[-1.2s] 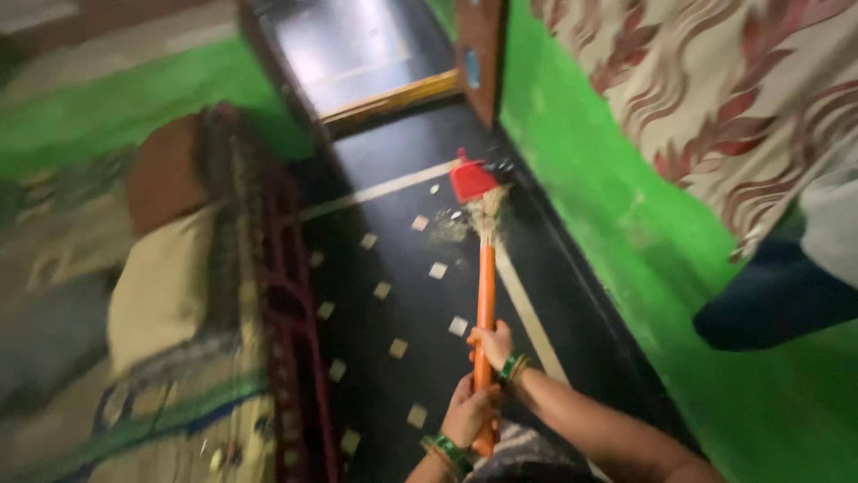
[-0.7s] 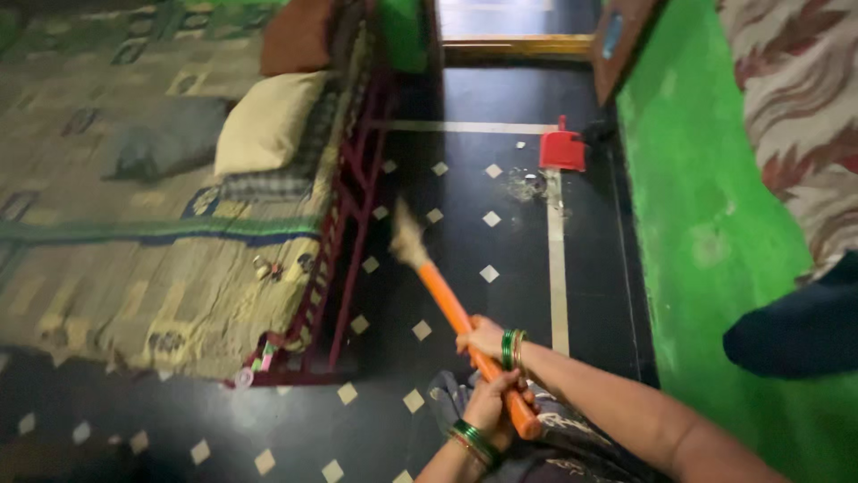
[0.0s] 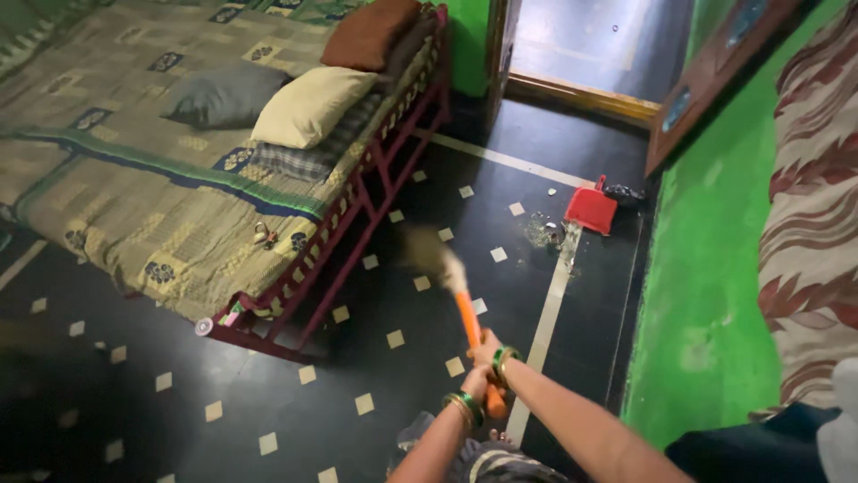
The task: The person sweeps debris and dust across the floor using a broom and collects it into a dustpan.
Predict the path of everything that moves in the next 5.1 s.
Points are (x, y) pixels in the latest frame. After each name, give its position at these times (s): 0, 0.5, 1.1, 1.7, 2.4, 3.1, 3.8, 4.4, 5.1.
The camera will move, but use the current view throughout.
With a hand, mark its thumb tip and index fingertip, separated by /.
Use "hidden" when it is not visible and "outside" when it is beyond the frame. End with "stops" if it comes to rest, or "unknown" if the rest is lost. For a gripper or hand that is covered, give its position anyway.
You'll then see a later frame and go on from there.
grass broom with orange handle: (463, 303) (446, 333) (565, 297) (430, 382) (437, 238) (403, 284) (468, 192) (477, 209) (506, 203)
left hand: (500, 368)/(508, 366) (529, 388)/(539, 397) (616, 374)/(625, 384) (546, 366)/(574, 381) (489, 295)/(507, 312) (487, 253)/(503, 268) (499, 238)/(509, 255) (503, 279)/(518, 292) (520, 277)/(539, 300)
right hand: (466, 355)/(478, 333) (489, 388)/(468, 371) (579, 363)/(562, 342) (507, 411)/(480, 412) (453, 292)/(440, 279) (466, 298)/(448, 301) (476, 236)/(466, 225) (492, 263)/(485, 251) (514, 262)/(508, 251)

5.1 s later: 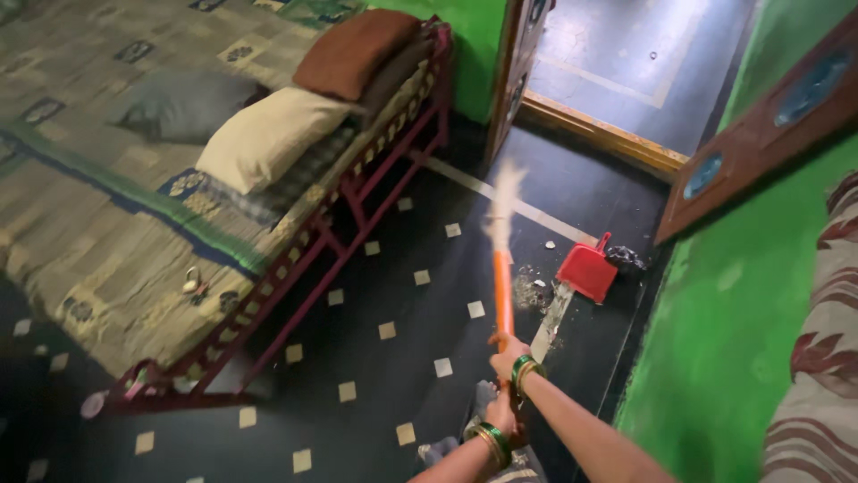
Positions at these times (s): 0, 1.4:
grass broom with orange handle: (503, 279) (520, 316)
left hand: (504, 371)/(522, 402) (533, 419)/(563, 425)
right hand: (500, 356)/(495, 339) (526, 407)/(522, 382)

